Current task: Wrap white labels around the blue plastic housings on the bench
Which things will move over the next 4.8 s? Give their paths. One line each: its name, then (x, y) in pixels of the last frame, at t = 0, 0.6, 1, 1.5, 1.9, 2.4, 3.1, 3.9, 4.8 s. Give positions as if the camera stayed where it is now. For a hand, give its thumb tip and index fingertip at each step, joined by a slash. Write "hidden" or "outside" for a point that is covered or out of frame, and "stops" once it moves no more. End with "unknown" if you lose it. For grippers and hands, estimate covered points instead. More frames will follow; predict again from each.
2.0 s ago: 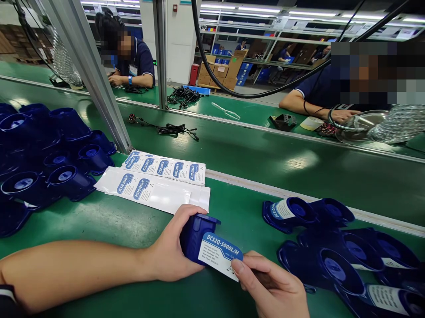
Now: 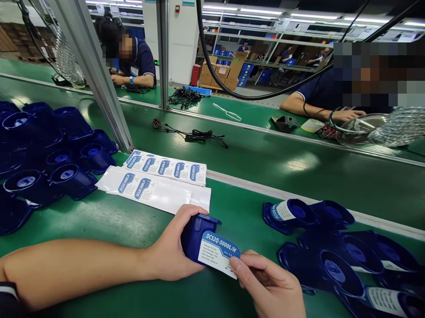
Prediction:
blue plastic housing: (199, 238) (199, 241) (209, 249) (208, 253) (211, 258) (212, 238) (219, 240) (213, 253) (212, 256)
white and blue label: (219, 254) (218, 254) (220, 262) (217, 265) (221, 276) (219, 243) (227, 241) (218, 257) (217, 267)
left hand: (208, 261)/(208, 215) (209, 264)/(209, 218) (210, 264)/(214, 231) (205, 268)/(219, 238) (214, 274)/(224, 248) (217, 267)/(198, 210) (212, 265)/(209, 211) (211, 267)/(218, 243) (210, 271)/(211, 248)
right hand: (229, 257)/(232, 267) (237, 245)/(234, 248) (224, 253)/(221, 222) (203, 274)/(213, 224) (207, 278)/(222, 244) (210, 279)/(221, 214) (219, 262)/(223, 225) (212, 269)/(215, 228) (211, 276)/(216, 235)

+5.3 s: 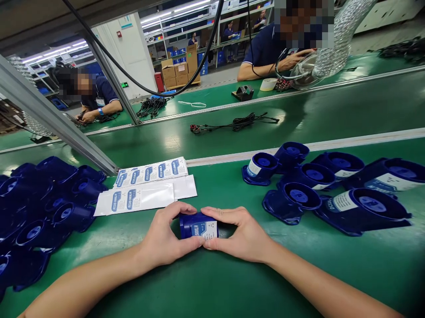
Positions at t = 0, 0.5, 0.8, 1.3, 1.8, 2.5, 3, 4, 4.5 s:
blue plastic housing: (199, 228) (199, 229) (196, 235) (197, 235) (197, 238) (197, 239) (201, 240) (207, 254) (192, 231)
white and blue label: (205, 231) (204, 230) (203, 240) (202, 237) (202, 246) (201, 243) (205, 243) (209, 265) (191, 240)
left hand: (200, 237)/(195, 215) (205, 239)/(203, 216) (200, 228)/(202, 207) (193, 222)/(194, 205) (194, 230)/(198, 213) (188, 237)/(195, 203) (193, 249)/(201, 210) (169, 236)/(186, 201) (168, 206)/(188, 196)
right hand: (204, 245)/(198, 212) (205, 247)/(199, 212) (203, 225)/(205, 226) (188, 254)/(188, 225) (191, 240)/(190, 228) (188, 255)/(182, 219) (186, 257)/(187, 237) (212, 248)/(188, 213) (204, 223)/(193, 196)

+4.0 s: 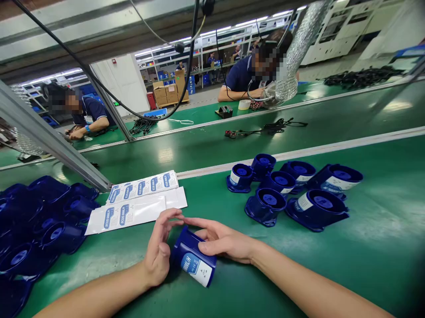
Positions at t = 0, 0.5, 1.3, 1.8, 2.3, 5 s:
blue plastic housing: (195, 258) (179, 241) (181, 236) (179, 240) (182, 240) hidden
white and blue label: (197, 269) (182, 248) (182, 238) (180, 245) (180, 241) hidden
white and blue label: (127, 215) (127, 215) (127, 215) (127, 215) (127, 215) (20, 227)
left hand: (161, 243)/(176, 211) (160, 217)/(179, 207) (189, 242)/(170, 209) (169, 221)/(172, 201) (186, 243)/(170, 202) unknown
right hand: (198, 251)/(179, 223) (192, 229)/(183, 206) (190, 226)/(189, 213) (189, 231)/(187, 219) (189, 233)/(190, 220) (61, 260)/(32, 226)

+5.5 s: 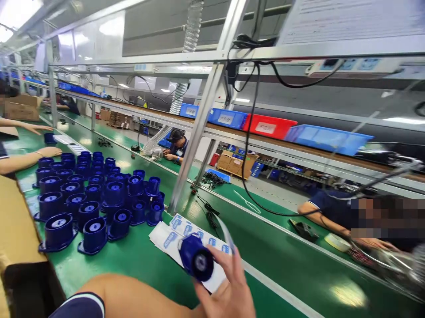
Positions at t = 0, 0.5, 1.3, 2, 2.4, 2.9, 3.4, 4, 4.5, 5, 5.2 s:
blue plastic housing: (197, 257) outside outside outside outside outside outside stops
white and blue label: (226, 233) (247, 255) (290, 299) (287, 307) outside outside outside outside stops

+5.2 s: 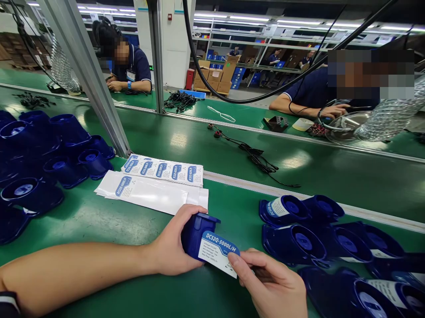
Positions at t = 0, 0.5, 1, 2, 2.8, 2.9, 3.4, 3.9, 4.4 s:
blue plastic housing: (199, 235) (199, 236) (199, 236) (202, 241) (207, 251) (208, 253) (208, 252) (214, 228) (209, 234)
white and blue label: (218, 254) (218, 252) (218, 252) (217, 255) (220, 267) (220, 272) (216, 262) (225, 230) (216, 234)
left hand: (206, 259)/(207, 213) (207, 260)/(207, 214) (207, 259)/(208, 214) (211, 264)/(211, 221) (205, 266)/(222, 241) (206, 267)/(222, 244) (205, 271)/(214, 235) (211, 255)/(198, 215) (203, 249)/(209, 216)
right hand: (230, 253)/(232, 264) (229, 252)/(231, 263) (228, 252)/(232, 263) (231, 240)/(230, 225) (205, 266)/(216, 235) (209, 262)/(219, 239) (198, 273)/(213, 227) (213, 252)/(221, 216) (214, 254)/(215, 220)

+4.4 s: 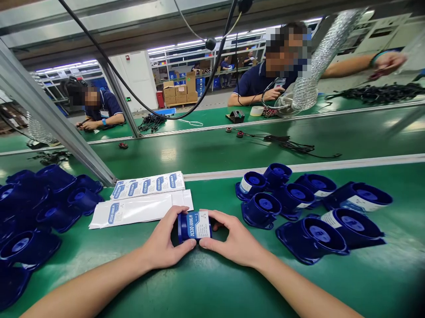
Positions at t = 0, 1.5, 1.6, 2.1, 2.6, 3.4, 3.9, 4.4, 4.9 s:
blue plastic housing: (193, 226) (192, 242) (192, 242) (192, 245) (190, 248) (193, 252) (194, 254) (194, 260) (193, 262)
white and blue label: (199, 224) (197, 242) (198, 242) (198, 245) (196, 245) (199, 253) (200, 254) (200, 262) (198, 261)
left hand: (192, 241)/(189, 211) (196, 259)/(191, 233) (196, 259)/(192, 233) (197, 261)/(192, 239) (196, 263)/(187, 243) (199, 270)/(192, 224) (202, 266)/(199, 232) (205, 257)/(205, 235) (190, 234)/(193, 220)
right hand: (200, 242)/(196, 213) (198, 257)/(198, 230) (199, 257)/(198, 231) (198, 263)/(199, 236) (197, 266)/(197, 238) (198, 280)/(193, 243) (202, 279)/(194, 245) (204, 274)/(195, 247) (193, 246)/(197, 250)

